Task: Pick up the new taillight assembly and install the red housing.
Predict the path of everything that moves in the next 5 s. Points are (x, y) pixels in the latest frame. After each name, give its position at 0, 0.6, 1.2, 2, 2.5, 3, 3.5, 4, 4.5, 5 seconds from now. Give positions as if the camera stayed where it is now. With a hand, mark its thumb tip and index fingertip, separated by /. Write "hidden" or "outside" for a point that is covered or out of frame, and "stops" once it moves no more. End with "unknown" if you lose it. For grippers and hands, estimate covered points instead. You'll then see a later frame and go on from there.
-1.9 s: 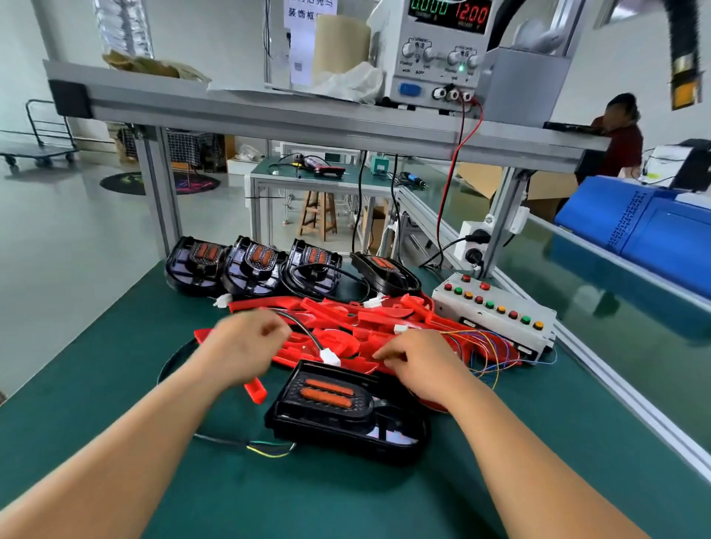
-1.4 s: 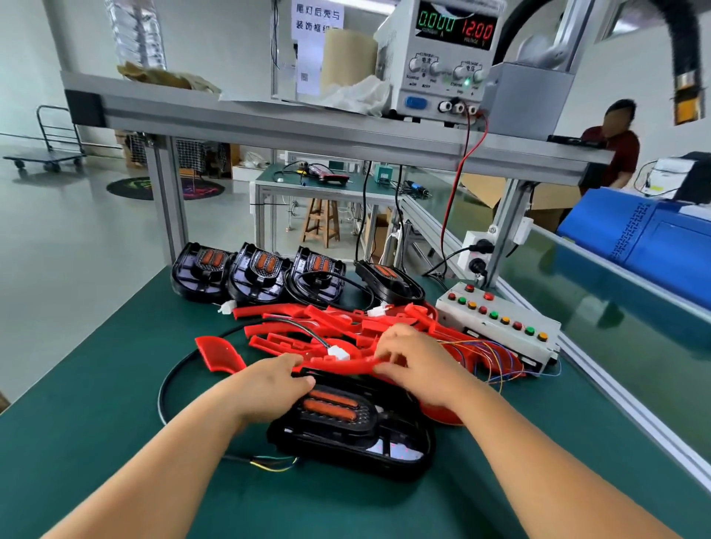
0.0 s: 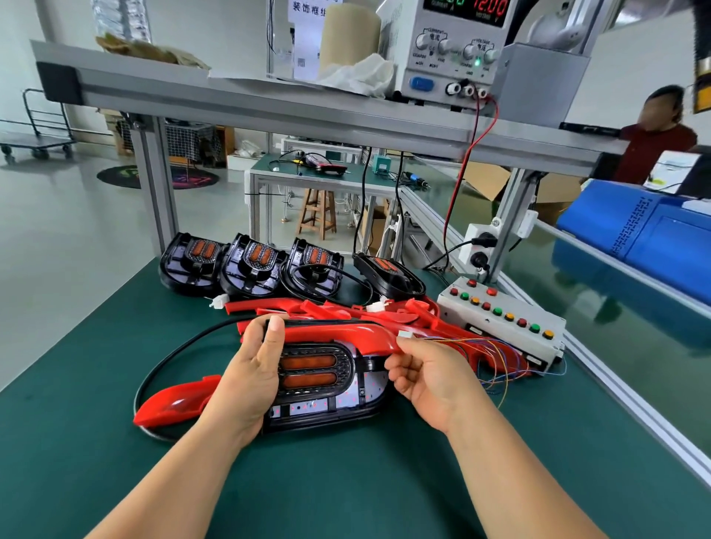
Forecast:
black taillight assembly: (322, 383) (324, 383) (328, 389) (331, 387) (335, 393) (333, 393) stops
red housing piece: (344, 335) (338, 338) (342, 349) (343, 346) (347, 355) (343, 353) stops
left hand: (280, 313)/(300, 318) (284, 317)/(295, 321) (287, 327)/(300, 324) (293, 333)/(300, 329) (307, 344)/(301, 335) (310, 341)/(300, 333) (313, 343)/(300, 332) (305, 339)/(300, 333) (308, 344)/(299, 334) (306, 335)/(300, 331)
right hand: (391, 341)/(388, 349) (376, 339)/(390, 354) (376, 351)/(366, 341) (382, 350)/(372, 341) (371, 355)/(362, 347) (370, 343)/(361, 344) (373, 352)/(364, 340) (380, 348)/(360, 347) (374, 355)/(360, 344) (369, 347)/(363, 342)

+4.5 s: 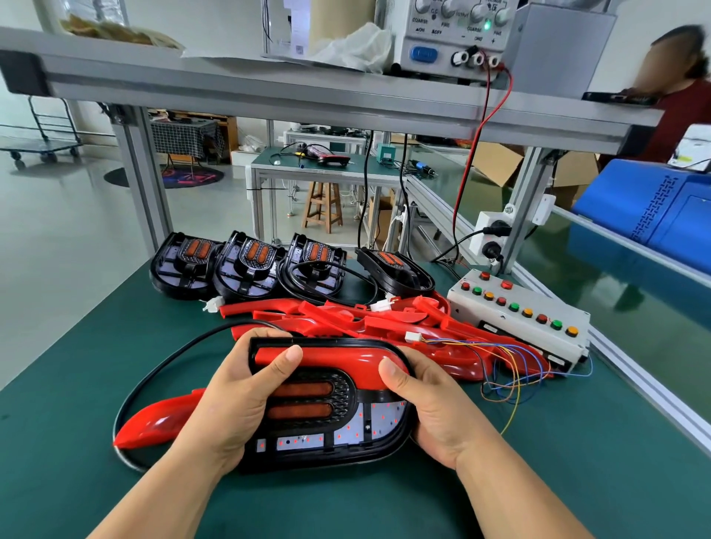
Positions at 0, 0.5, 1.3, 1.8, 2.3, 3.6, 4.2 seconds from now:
black taillight assembly: (329, 403) (331, 400) (335, 396) (287, 379) (263, 366) (299, 370) (305, 368)
red housing piece: (342, 360) (343, 358) (348, 355) (307, 336) (281, 320) (315, 338) (319, 334)
red housing piece: (483, 424) (483, 424) (483, 424) (483, 424) (416, 402) (313, 411) (313, 406)
left hand: (302, 354)/(294, 342) (299, 344)/(294, 338) (291, 333)/(306, 335) (237, 323)/(257, 318) (205, 313)/(233, 319) (256, 340)/(266, 317) (258, 337)/(265, 309)
right hand: (377, 364)/(363, 349) (370, 355)/(365, 349) (378, 357)/(364, 349) (445, 327)/(438, 332) (433, 418)/(415, 388) (361, 388)/(346, 372) (347, 382)/(369, 370)

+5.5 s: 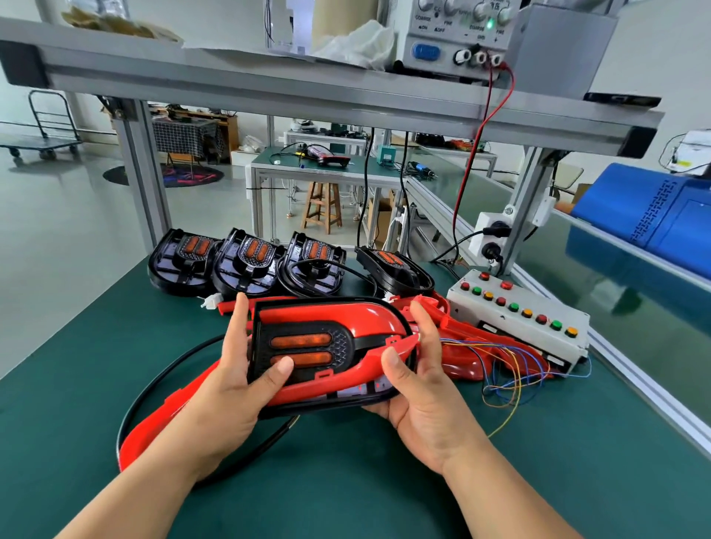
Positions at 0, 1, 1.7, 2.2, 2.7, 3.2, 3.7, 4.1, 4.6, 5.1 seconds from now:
black taillight assembly: (331, 351) (331, 345) (332, 345) (330, 344) (332, 344) (338, 348) (329, 365) (325, 368) (340, 384) (338, 388)
red housing piece: (347, 317) (349, 311) (349, 308) (349, 307) (349, 309) (354, 311) (346, 326) (342, 327) (354, 345) (352, 347)
red housing piece: (347, 378) (340, 380) (343, 383) (343, 383) (343, 382) (349, 386) (342, 401) (338, 406) (355, 424) (352, 427)
left hand: (285, 359)/(240, 289) (310, 381)/(282, 301) (287, 378)/(285, 303) (301, 377)/(284, 300) (297, 378)/(289, 304) (313, 385)/(293, 311) (268, 306)/(306, 319) (265, 306)/(298, 319) (287, 327)/(310, 330) (281, 325)/(310, 332)
right hand: (379, 352)/(405, 301) (368, 363)/(365, 332) (366, 379)/(371, 332) (370, 375)/(364, 333) (375, 367)/(370, 331) (384, 343)/(375, 325) (384, 333)/(379, 316) (381, 337)/(375, 324) (390, 344)/(380, 333) (388, 344)/(376, 337)

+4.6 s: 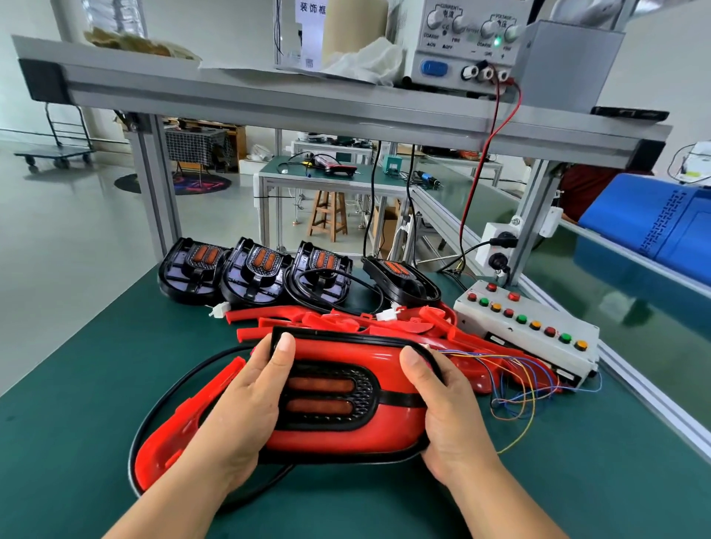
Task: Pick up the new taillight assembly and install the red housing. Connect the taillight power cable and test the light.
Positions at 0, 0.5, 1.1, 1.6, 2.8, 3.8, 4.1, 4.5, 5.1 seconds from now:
black taillight assembly: (348, 397) (346, 401) (343, 403) (342, 401) (342, 413) (351, 409) stops
red housing piece: (362, 357) (360, 359) (355, 359) (356, 359) (359, 370) (373, 376) stops
black power cable with white plug: (191, 373) (191, 373) (191, 373) (191, 373) (191, 373) (249, 343) (263, 336) (236, 251) (316, 329)
white test connector with colored wires: (422, 348) (422, 348) (422, 348) (422, 348) (422, 348) (423, 348) (428, 351) (432, 349) (432, 328)
left hand: (296, 338)/(319, 342) (290, 336)/(318, 343) (294, 336)/(315, 344) (289, 333)/(313, 347) (285, 339)/(328, 367) (247, 338)/(252, 342) (258, 330)/(255, 339) (224, 250)/(230, 263) (339, 337)/(345, 325)
right hand: (398, 357)/(388, 345) (396, 357)/(384, 349) (373, 371)/(376, 355) (391, 359)/(370, 358) (416, 336)/(384, 348) (441, 354)/(428, 339) (437, 352)/(435, 345) (441, 347)/(438, 346) (443, 327)/(440, 333)

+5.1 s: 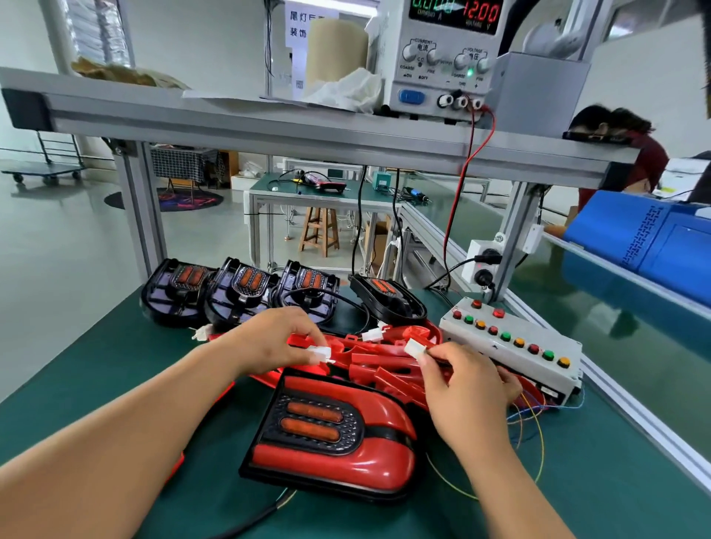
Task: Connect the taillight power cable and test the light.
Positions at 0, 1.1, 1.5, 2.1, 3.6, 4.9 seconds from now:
black taillight assembly: (332, 436) (332, 436) (332, 436) (332, 436) (332, 435) (346, 411)
red housing piece: (355, 400) (355, 400) (355, 400) (355, 400) (360, 402) (365, 372)
red housing piece: (344, 466) (344, 466) (344, 466) (344, 466) (349, 463) (365, 442)
black power cable with white plug: (298, 353) (354, 330) (370, 333) (361, 339) (206, 396) (206, 396)
white test connector with colored wires: (416, 349) (394, 335) (393, 343) (387, 345) (386, 369) hidden
left hand: (323, 359)/(330, 347) (378, 349)/(375, 330) (376, 330)/(379, 331) (373, 348)/(385, 338) (278, 362)/(290, 370) (279, 365)/(290, 360)
right hand: (426, 348)/(424, 353) (402, 337)/(398, 335) (397, 342)/(400, 346) (396, 345)/(393, 346) (404, 359)/(401, 356) (415, 322)/(448, 315)

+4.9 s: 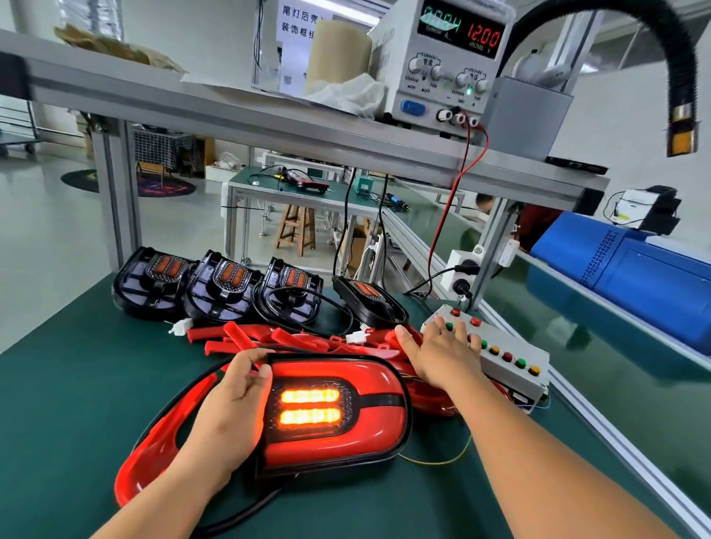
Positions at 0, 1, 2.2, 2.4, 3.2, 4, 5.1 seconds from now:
right hand: (399, 327)/(429, 321) (394, 331)/(407, 311) (440, 356)/(455, 336) (439, 357)/(454, 335) (422, 342)/(446, 352) (420, 344)/(447, 349) (404, 331)/(434, 318)

